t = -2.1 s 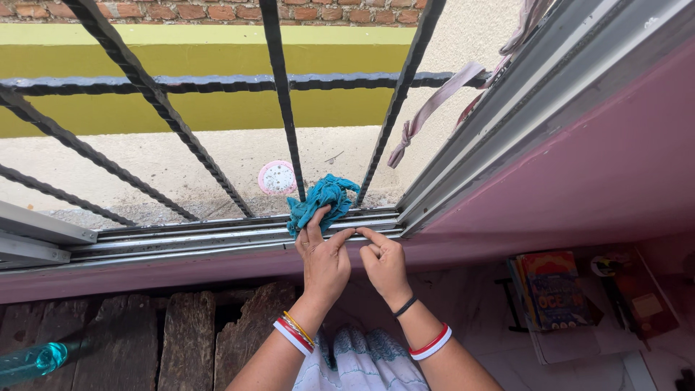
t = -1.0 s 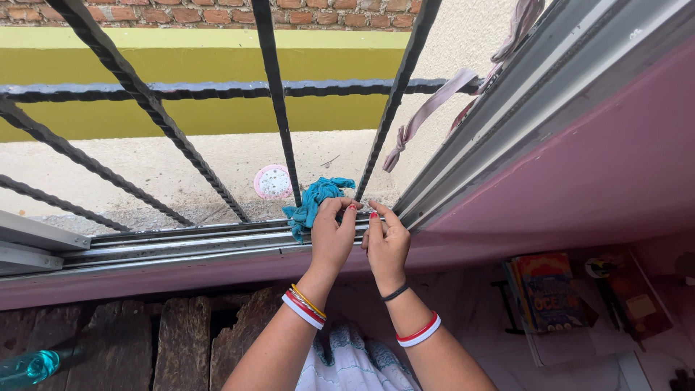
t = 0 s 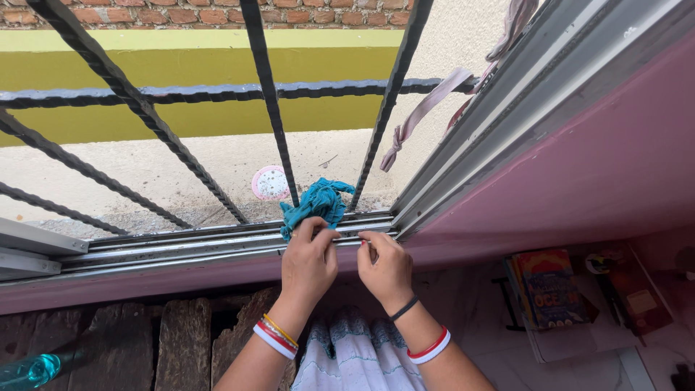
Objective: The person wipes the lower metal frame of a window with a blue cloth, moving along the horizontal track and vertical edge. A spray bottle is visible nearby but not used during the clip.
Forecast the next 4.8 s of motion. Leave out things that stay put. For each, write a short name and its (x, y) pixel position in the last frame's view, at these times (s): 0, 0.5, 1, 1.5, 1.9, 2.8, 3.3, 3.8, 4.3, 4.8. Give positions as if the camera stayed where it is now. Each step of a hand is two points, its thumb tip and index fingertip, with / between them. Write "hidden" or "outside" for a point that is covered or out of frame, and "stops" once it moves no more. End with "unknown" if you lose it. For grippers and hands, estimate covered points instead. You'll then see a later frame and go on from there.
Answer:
left hand: (331, 241)/(335, 233) (334, 243)/(343, 234) (336, 238)/(344, 229) (338, 223)/(340, 204) (341, 221)/(337, 194) (298, 247)/(301, 227) (322, 236)/(323, 227) (339, 234)/(345, 219) (340, 223)/(346, 217) (344, 224)/(349, 217)
right hand: (364, 241)/(362, 233) (355, 239)/(346, 232) (362, 236)/(349, 231) (358, 217)/(351, 200) (349, 221)/(346, 191) (343, 255)/(337, 234) (370, 238)/(384, 209) (369, 236)/(373, 212) (362, 231)/(365, 214) (361, 231)/(358, 218)

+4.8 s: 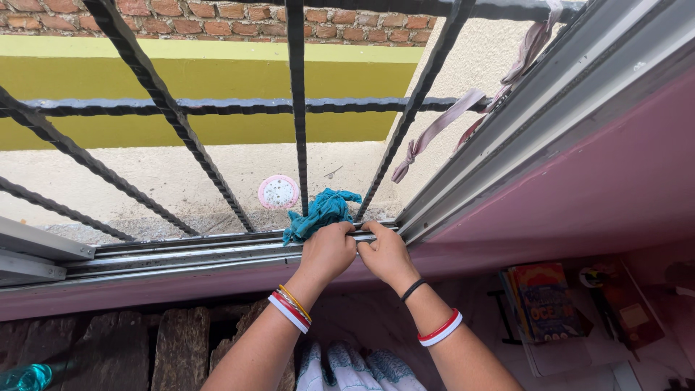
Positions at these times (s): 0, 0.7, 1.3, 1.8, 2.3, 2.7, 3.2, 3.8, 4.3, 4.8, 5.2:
blue cloth: (321, 214) (321, 214) (321, 214) (321, 214) (321, 214) (321, 214) (321, 214) (321, 214) (321, 214) (340, 226) (348, 230)
left hand: (348, 237)/(353, 230) (356, 246)/(361, 232) (357, 248)/(362, 230) (357, 248)/(361, 230) (358, 248)/(361, 229) (357, 248)/(362, 230) (363, 243)/(367, 220) (366, 240)/(369, 218) (335, 220)/(342, 184) (345, 251)/(353, 230) (380, 257)/(385, 238)
right hand: (364, 244)/(361, 231) (362, 241)/(357, 231) (363, 244)/(359, 229) (363, 244)/(359, 230) (363, 243)/(358, 227) (364, 242)/(360, 228) (373, 237)/(372, 216) (374, 226)/(369, 210) (376, 230)/(375, 217) (380, 235)/(379, 236) (391, 234)/(382, 233)

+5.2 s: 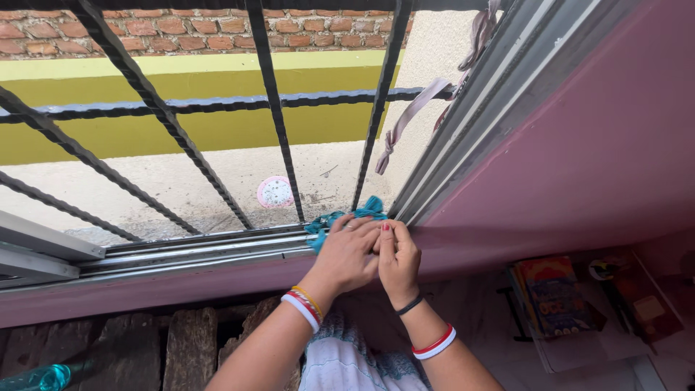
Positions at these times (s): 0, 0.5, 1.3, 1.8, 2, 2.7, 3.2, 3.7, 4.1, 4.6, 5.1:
blue cloth: (343, 220) (337, 223) (351, 216) (356, 212) (361, 206) (355, 216) (317, 216) (303, 236) (270, 228) (103, 252) (69, 260)
left hand: (377, 248)/(381, 230) (369, 226)/(374, 213) (362, 231)/(366, 217) (371, 232)/(374, 222) (367, 229)/(366, 219) (367, 238)/(366, 233) (318, 237)/(319, 216) (314, 253)/(310, 240) (306, 251)/(305, 234) (131, 262)/(129, 252) (123, 273)/(137, 258)
right hand: (386, 225)/(378, 225) (394, 232)/(384, 232) (395, 230)/(385, 230) (399, 232)/(390, 234) (410, 232)/(397, 234) (401, 231)/(390, 236) (392, 232)/(382, 236) (352, 233)/(348, 237) (316, 233)/(313, 228) (228, 250)/(227, 249) (241, 241)/(237, 242)

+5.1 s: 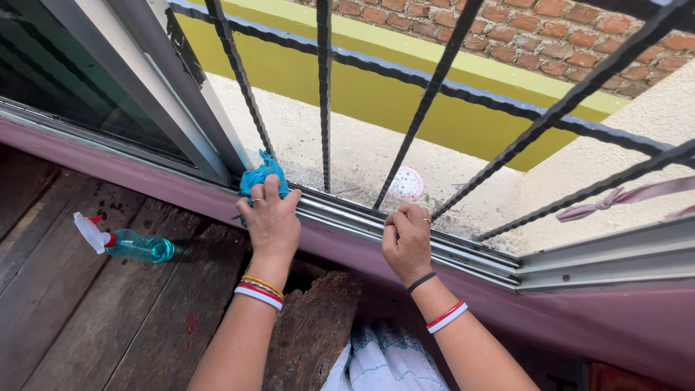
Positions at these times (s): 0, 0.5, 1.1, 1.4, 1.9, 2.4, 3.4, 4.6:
blue cloth: (263, 179) (271, 194) (280, 196) (280, 196) (280, 196) (280, 196) (312, 209) (318, 222)
left hand: (285, 205)/(298, 196) (313, 217)/(320, 211) (338, 224)/(353, 216) (337, 222)/(350, 214) (312, 217)/(322, 208) (321, 221)/(329, 216) (367, 228)/(370, 226) (376, 236)/(383, 233)
right hand: (392, 224)/(388, 224) (382, 238)/(378, 230) (380, 234)/(373, 226) (387, 230)/(394, 229) (406, 247)/(404, 238) (403, 247)/(395, 238) (447, 251)/(451, 255) (434, 261)/(425, 250)

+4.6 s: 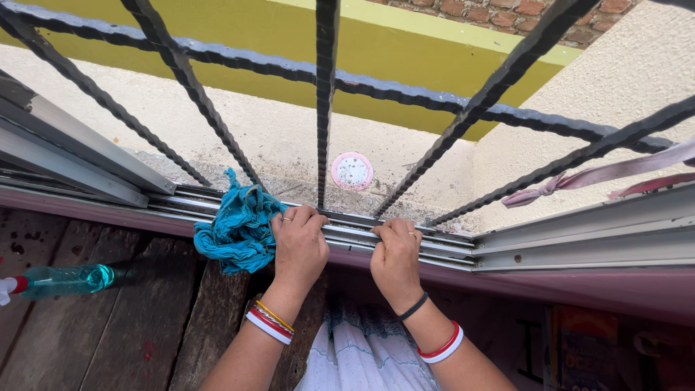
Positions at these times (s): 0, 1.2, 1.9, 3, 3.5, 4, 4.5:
blue cloth: (239, 226) (239, 226) (239, 226) (241, 234) (242, 228) (278, 213) (281, 221)
left hand: (318, 229)/(326, 223) (318, 230)/(329, 227) (332, 211)/(334, 199) (303, 220)/(299, 206) (268, 157)/(287, 170) (295, 217)/(286, 213) (348, 242)/(354, 233)
right hand: (386, 243)/(374, 233) (349, 238)/(339, 228) (355, 213)/(358, 197) (357, 209)/(355, 204) (279, 241)/(294, 230) (335, 219)/(340, 209) (428, 255)/(433, 232)

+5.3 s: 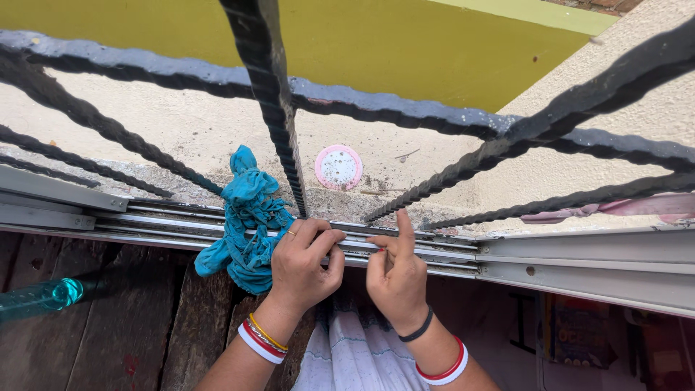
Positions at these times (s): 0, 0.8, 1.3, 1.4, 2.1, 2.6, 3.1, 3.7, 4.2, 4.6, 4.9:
left hand: (334, 247)/(340, 236) (447, 264)/(448, 255) (446, 259)/(460, 246) (455, 261)/(470, 246) (452, 266)/(446, 254) (384, 251)/(386, 247) (335, 252)/(341, 239) (300, 241)/(296, 244) (316, 243)/(312, 249) (322, 242)/(317, 252) (329, 244)/(333, 242)
right hand: (384, 249)/(406, 208) (475, 264)/(493, 236) (481, 267)/(510, 240) (481, 268)/(517, 240) (474, 269)/(506, 227) (444, 260)/(472, 224) (374, 253)/(365, 239) (361, 253)/(355, 238) (358, 256)/(349, 240) stops

